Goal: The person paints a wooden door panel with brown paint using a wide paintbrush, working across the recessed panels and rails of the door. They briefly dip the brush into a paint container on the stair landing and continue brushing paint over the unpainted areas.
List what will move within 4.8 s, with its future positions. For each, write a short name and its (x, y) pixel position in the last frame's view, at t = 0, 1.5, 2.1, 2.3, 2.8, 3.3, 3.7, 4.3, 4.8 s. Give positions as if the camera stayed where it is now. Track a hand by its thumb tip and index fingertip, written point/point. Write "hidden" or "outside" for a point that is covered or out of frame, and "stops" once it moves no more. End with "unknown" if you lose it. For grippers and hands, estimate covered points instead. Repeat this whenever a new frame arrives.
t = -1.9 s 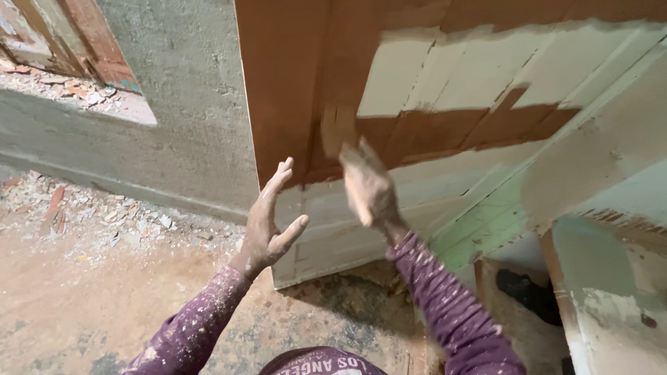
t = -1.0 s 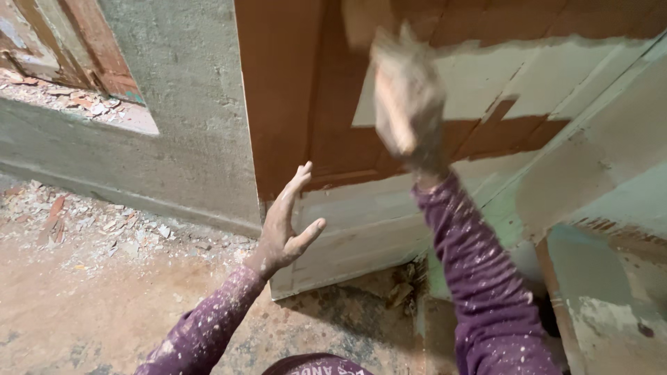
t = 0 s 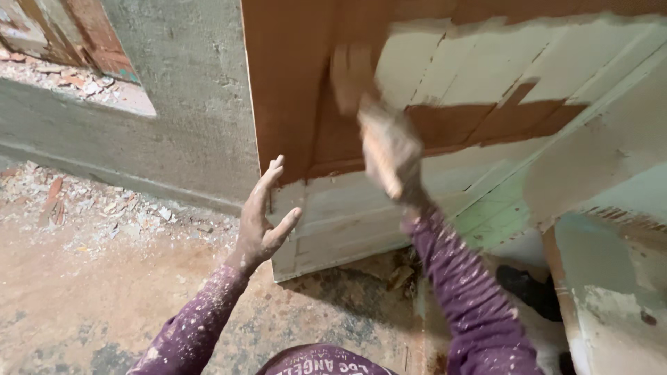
wide wooden-handled paintbrush: (366, 117) (430, 99) (411, 163) (409, 156) (398, 158) (375, 163) (395, 164) (378, 166) (398, 169)
left hand: (298, 211)/(279, 165) (341, 201)/(331, 152) (336, 205)/(328, 165) (338, 201)/(328, 161) (338, 201)/(320, 163) (328, 194)/(309, 160) (316, 185)/(299, 154) (287, 187)/(273, 160) (281, 196)/(269, 166)
right hand: (365, 138)/(359, 134) (421, 106)/(428, 94) (404, 170)/(414, 162) (402, 160)/(412, 152) (391, 160)/(397, 153) (368, 163)/(374, 157) (384, 162)/(392, 157) (372, 167)/(379, 162) (389, 165)/(397, 159)

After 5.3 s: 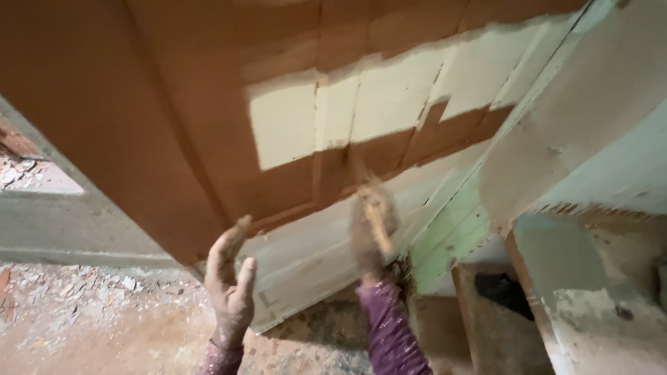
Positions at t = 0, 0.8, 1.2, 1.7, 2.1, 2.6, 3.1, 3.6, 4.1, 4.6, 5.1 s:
wide wooden-handled paintbrush: (367, 195) (357, 194) (421, 171) (357, 191) (292, 218) (335, 204) (269, 104) (291, 250) (267, 87) (265, 239) (222, 230)
left hand: (252, 259)/(236, 227) (303, 245)/(285, 216) (306, 248)/(285, 221) (310, 248)/(288, 215) (273, 260)/(250, 227) (215, 271)/(199, 238) (223, 269)/(204, 231) (204, 279)/(185, 243) (217, 274)/(197, 237) (188, 271)/(166, 237) (161, 278)/(140, 244)
right hand: (360, 194)/(365, 188) (354, 191)/(359, 189) (413, 174)/(420, 170) (351, 196)/(359, 191) (285, 223)/(291, 217) (326, 206)/(331, 198) (267, 118)/(267, 114) (295, 263)/(288, 254) (273, 125)/(254, 106) (267, 247)/(261, 243) (225, 258)/(225, 242)

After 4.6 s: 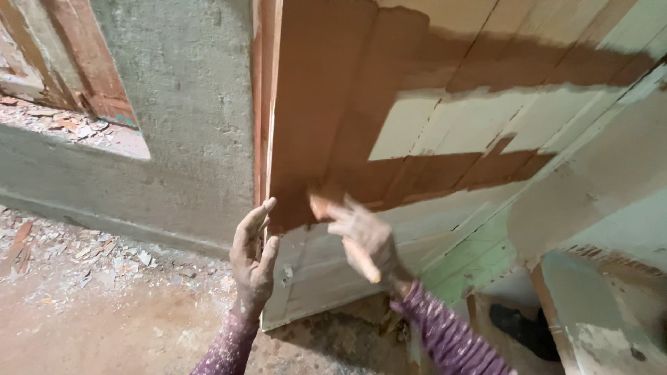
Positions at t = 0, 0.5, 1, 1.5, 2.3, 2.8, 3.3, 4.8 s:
wide wooden-handled paintbrush: (339, 224) (315, 206) (367, 68) (321, 202) (314, 117) (354, 97) (349, 90) (299, 256)
left hand: (275, 237)/(261, 204) (254, 238)/(240, 206) (277, 234)/(267, 197) (266, 238)/(252, 200) (262, 232)/(248, 194) (264, 229)/(251, 192) (272, 231)/(260, 194) (239, 253)/(223, 219)
right hand: (339, 231)/(334, 227) (318, 229)/(312, 218) (365, 104)/(361, 99) (320, 217)/(318, 212) (311, 114)/(307, 119) (343, 116)/(342, 123) (349, 107)/(344, 107) (301, 263)/(296, 264)

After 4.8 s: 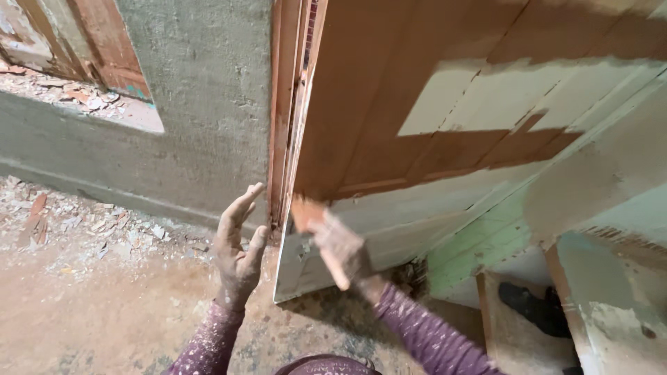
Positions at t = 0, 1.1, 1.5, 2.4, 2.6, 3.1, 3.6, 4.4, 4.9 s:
wide wooden-handled paintbrush: (318, 231) (355, 199) (447, 62) (416, 94) (373, 184) (396, 198) (412, 185) (391, 207) (456, 133)
left hand: (264, 227)/(248, 193) (287, 228)/(276, 198) (328, 227)/(322, 192) (329, 234)/(322, 200) (321, 239)/(314, 205) (337, 245)/(332, 212) (376, 224)/(368, 195) (386, 216)/(384, 218) (423, 162)/(406, 141)
right hand: (319, 239)/(315, 240) (354, 214)/(352, 210) (442, 70)/(437, 72) (422, 106)/(413, 104) (379, 199)/(370, 197) (383, 199)/(395, 194) (403, 185)/(415, 182) (384, 216)/(400, 203) (452, 142)/(463, 129)

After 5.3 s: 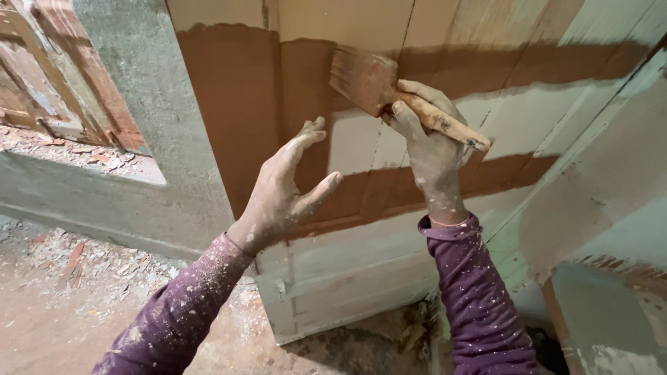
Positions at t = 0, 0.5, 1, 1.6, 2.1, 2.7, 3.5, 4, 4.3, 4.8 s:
wide wooden-handled paintbrush: (397, 98) (398, 100) (360, 98) (358, 90) (362, 72) (363, 72) (329, 92) (336, 84) (346, 86) (321, 81)
left hand: (337, 179)/(322, 136) (329, 182)/(316, 135) (326, 188)/(311, 141) (322, 187)/(306, 142) (322, 190)/(306, 145) (321, 196)/(305, 151) (324, 190)/(308, 145) (325, 191)/(310, 144) (330, 192)/(316, 147) (327, 191)/(311, 145)
right hand: (400, 107)/(404, 88) (393, 105)/(402, 87) (357, 104)/(360, 90) (358, 95)/(357, 83) (364, 84)/(363, 70) (362, 81)/(362, 69) (324, 96)/(330, 76) (326, 83)/(334, 61) (340, 86)/(349, 67) (312, 83)/(320, 63)

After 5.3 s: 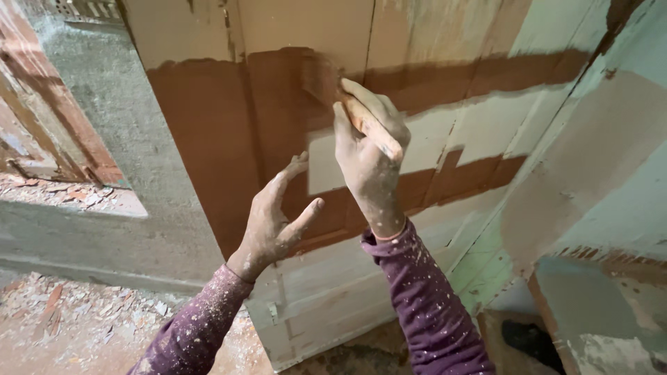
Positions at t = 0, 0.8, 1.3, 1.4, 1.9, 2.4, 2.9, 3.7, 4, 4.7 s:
wide wooden-handled paintbrush: (349, 103) (373, 100) (345, 98) (377, 88) (268, 109) (373, 93) (187, 121) (177, 121) (279, 104) (308, 101)
left hand: (319, 205)/(305, 162) (326, 201)/(313, 162) (302, 180)/(279, 131) (303, 181)/(279, 132) (281, 188)/(235, 135) (280, 181)/(236, 130) (231, 194)/(151, 152) (239, 197)/(162, 151) (228, 194)/(163, 151) (262, 192)/(208, 146)
right hand: (341, 102)/(347, 88) (363, 99)/(371, 80) (333, 97)/(340, 91) (369, 85)/(373, 79) (258, 114)/(259, 94) (361, 93)/(369, 74) (175, 125)/(178, 96) (172, 127)/(174, 98) (269, 100)/(273, 79) (294, 97)/(301, 77)

